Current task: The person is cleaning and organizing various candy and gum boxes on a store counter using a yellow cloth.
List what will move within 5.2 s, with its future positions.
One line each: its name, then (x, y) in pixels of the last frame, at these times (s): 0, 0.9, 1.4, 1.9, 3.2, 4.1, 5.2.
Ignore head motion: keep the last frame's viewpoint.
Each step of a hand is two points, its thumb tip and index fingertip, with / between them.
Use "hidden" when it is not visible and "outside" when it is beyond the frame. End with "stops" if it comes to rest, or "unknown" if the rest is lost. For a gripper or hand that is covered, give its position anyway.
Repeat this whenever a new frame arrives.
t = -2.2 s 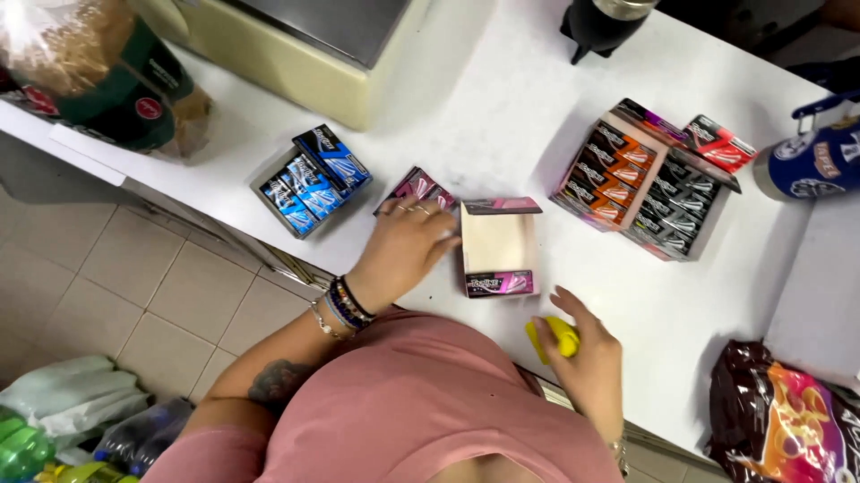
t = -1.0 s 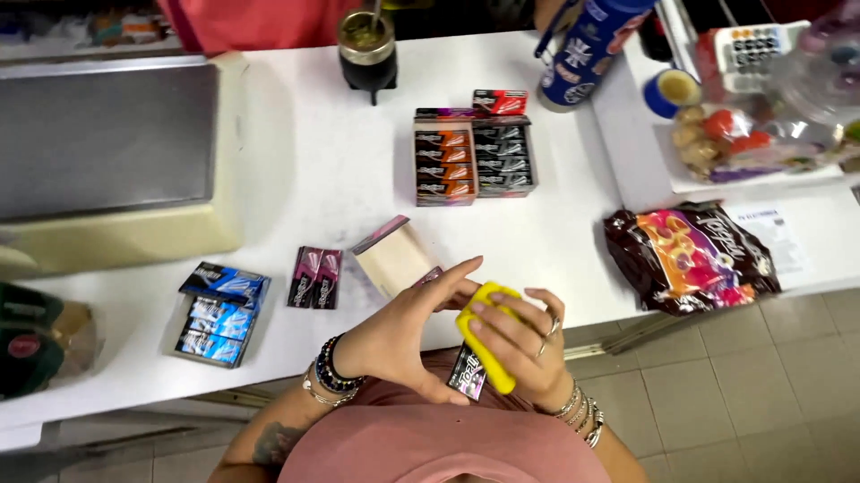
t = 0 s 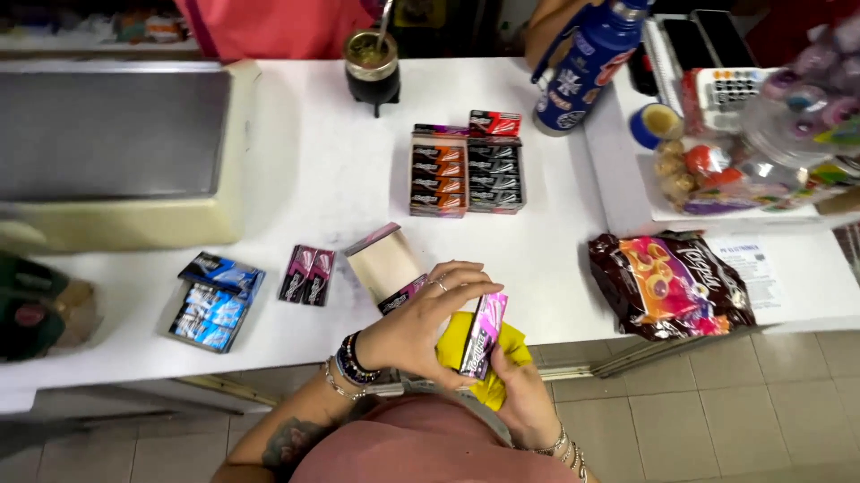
yellow cloth: (486, 357) (473, 333) (433, 316) (434, 313) (418, 287) (422, 316) (479, 308)
pink gum pack: (482, 334) (382, 263) (386, 248) (381, 246) hidden (378, 243) (378, 243)
pink gum pack: (318, 276) (318, 276) (318, 276) (318, 276) (376, 274) (401, 319) (383, 275)
left hand: (475, 381)/(498, 289) (378, 277)/(376, 274) (377, 259)/(383, 246) (371, 256)/(375, 252) (388, 317)/(360, 234) (406, 342)/(399, 276) (374, 294)/(388, 249)
right hand: (495, 351)/(482, 328) (473, 338)/(460, 329) (435, 319)/(420, 309) (434, 314)/(421, 309) (428, 286)/(417, 243) (397, 296)/(399, 297) (466, 300)/(466, 301)

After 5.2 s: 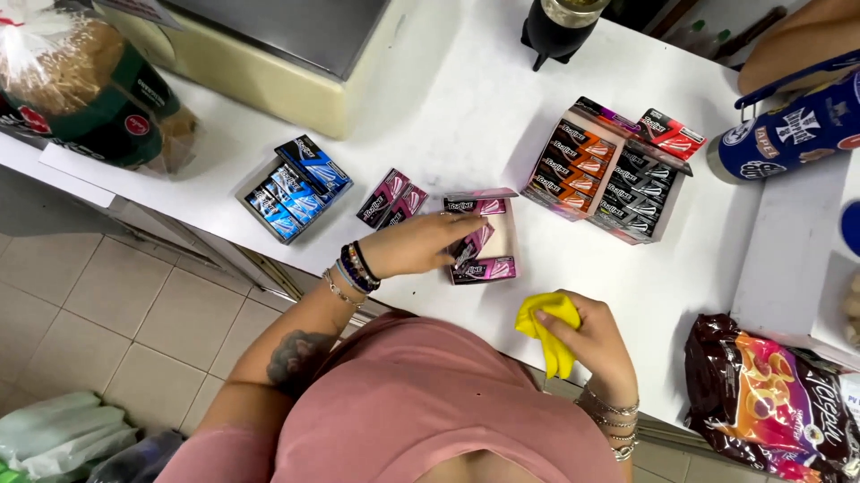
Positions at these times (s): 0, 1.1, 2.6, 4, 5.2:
yellow cloth: (550, 326) (544, 310) (507, 343) (528, 317) (551, 291)
pink gum pack: (469, 244) (485, 228) stops
pink gum pack: (402, 208) (405, 212) (485, 347) (476, 298) (486, 250)
pink gum pack: (383, 197) (383, 197) (383, 197) (383, 197) (407, 216)
left hand: (452, 260)/(487, 221) (371, 215)/(407, 191) (471, 346)/(534, 299) (460, 334)/(505, 264) (396, 259)/(420, 186)
right hand: (541, 312)/(538, 311) (547, 299)/(542, 286) (494, 304)/(489, 311) (521, 288)/(517, 300) (563, 278)/(553, 263)

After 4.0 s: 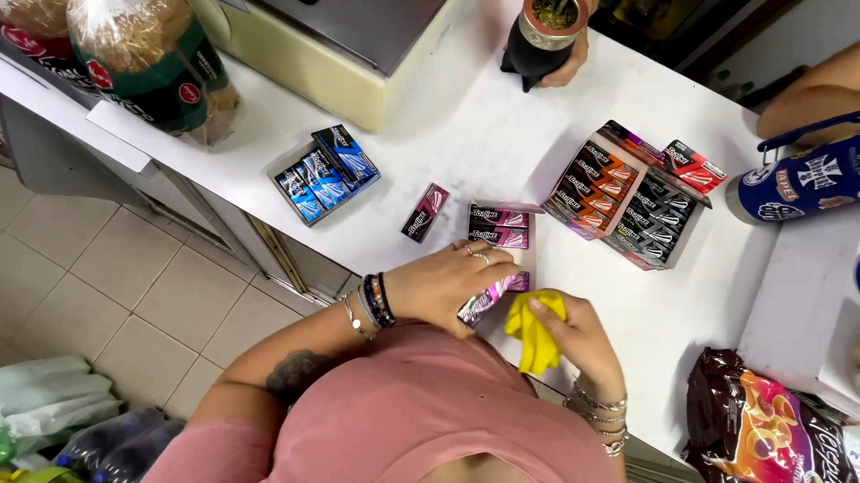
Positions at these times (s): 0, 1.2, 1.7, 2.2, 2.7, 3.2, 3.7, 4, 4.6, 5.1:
yellow cloth: (535, 326) (560, 304) (514, 285) (509, 303) (492, 302) (554, 345) (558, 348) (554, 345) (547, 334) (552, 360)
pink gum pack: (486, 299) (501, 256) stops
pink gum pack: (425, 212) (427, 215) (458, 247) (487, 307) (492, 253) (504, 287) (500, 252) stops
left hand: (466, 334)/(519, 270) (410, 255)/(443, 187) (454, 287)/(476, 204) (484, 332)/(531, 256) (492, 303)/(509, 218) (490, 317)/(536, 259) (493, 276)/(508, 245) (487, 264)/(515, 244) (498, 246)/(517, 237) (337, 206)/(325, 164)
right hand: (531, 296)/(525, 309) (573, 292)/(564, 277) (533, 282)/(521, 264) (491, 278)/(494, 277) (480, 287)/(485, 285) (545, 332)/(543, 330) (550, 333)/(551, 330) (544, 333)/(547, 325) (539, 320)/(545, 311) (561, 346)/(558, 337)

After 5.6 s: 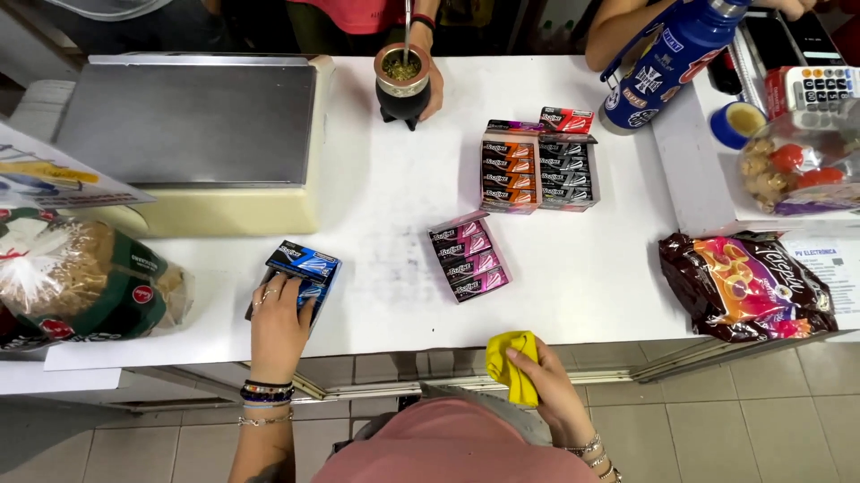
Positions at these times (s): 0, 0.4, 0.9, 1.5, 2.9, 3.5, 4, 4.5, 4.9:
yellow cloth: (513, 365) (513, 390) (611, 359) (600, 329) (585, 278) (564, 290) (532, 277) (536, 259) (536, 259)
pink gum display box: (469, 258) (469, 258) (469, 258) (446, 234) (514, 164) stops
blue gum display box: (294, 283) (294, 283) (294, 283) (294, 283) (294, 283) (301, 280) (360, 267) (351, 256) (352, 260)
bunch of blue gum packs: (296, 294) (296, 294) (296, 294) (296, 294) (296, 294) (299, 290) (367, 266) (368, 260) (361, 255)
left hand: (309, 299)/(299, 281) (327, 296)/(324, 306) (332, 301)/(331, 284) (418, 252)/(412, 263) (492, 165)/(477, 173) (267, 299)/(271, 289) (386, 298)/(350, 245) (395, 291)/(337, 245) (391, 274)/(334, 240)
right hand: (509, 351)/(504, 343) (509, 376)/(506, 366) (606, 343)/(598, 333) (604, 323)/(588, 300) (593, 287)/(579, 253) (557, 288)/(547, 261) (524, 285)/(523, 242) (425, 312)/(409, 251) (412, 294)/(408, 270)

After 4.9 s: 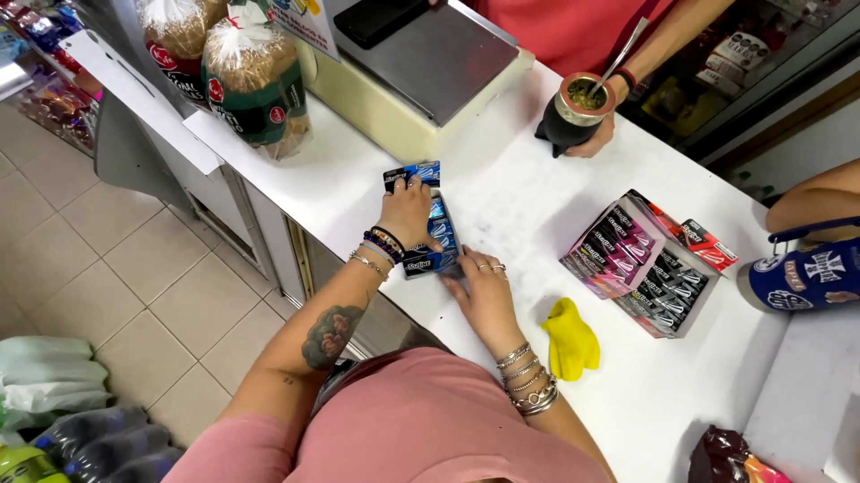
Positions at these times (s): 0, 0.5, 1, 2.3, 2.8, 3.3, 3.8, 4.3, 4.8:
yellow cloth: (570, 339) (570, 339) (570, 339) (570, 339) (570, 339) (584, 361) (589, 359) (595, 390) (589, 425)
blue gum display box: (422, 221) (438, 234) (442, 237) (439, 250) (440, 251) (455, 211) stops
bunch of blue gum packs: (431, 223) (443, 235) (448, 241) (465, 261) (459, 259) (480, 304) (506, 305) (529, 317) (529, 315)
left hand: (442, 256)/(421, 196) (444, 222)/(437, 212) (445, 256)/(434, 222) (475, 292)/(467, 271) (467, 282)/(467, 251) (494, 310)/(496, 278) (521, 301)/(524, 266) (509, 351)/(535, 296) (494, 329)/(545, 296)
right hand: (445, 282)/(457, 261) (456, 288)/(467, 274) (462, 290)/(470, 272) (469, 289)/(485, 265) (462, 290)/(478, 270) (527, 327)/(542, 304) (581, 382)/(618, 360) (609, 402)/(629, 383) (620, 460)/(613, 433)

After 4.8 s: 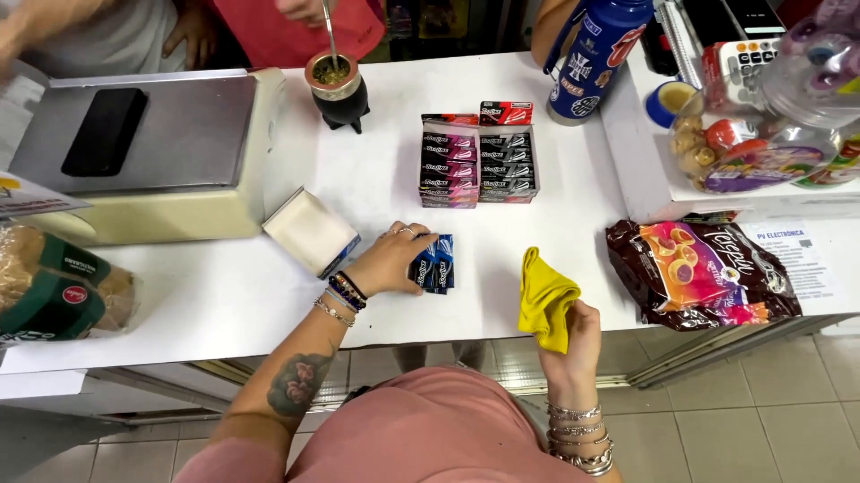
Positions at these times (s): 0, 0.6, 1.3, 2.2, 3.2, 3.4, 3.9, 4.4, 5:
yellow cloth: (546, 299) (498, 329) (501, 334) (463, 296) (628, 130) (515, 210) (470, 263) (442, 302) (446, 347)
blue gum display box: (310, 233) (310, 233) (310, 233) (310, 233) (310, 233) (318, 238) (192, 284) (356, 328) (454, 333)
blue gum pack: (426, 264) (470, 301) (473, 319) (445, 312) (425, 274) stops
left hand: (418, 295)/(434, 239) (477, 343)/(478, 265) (472, 360)/(481, 283) (444, 335)/(445, 252) (284, 253)/(278, 238) (303, 257)/(290, 224) (236, 288)/(233, 289) (334, 334)/(348, 281) (433, 293)/(470, 276)
right hand: (579, 304)/(564, 289) (484, 367)/(474, 339) (476, 362)/(475, 318) (426, 303)/(436, 292) (589, 152)/(615, 127) (508, 224)/(511, 195) (474, 281)/(457, 246) (427, 330)/(435, 274) (459, 363)/(447, 349)

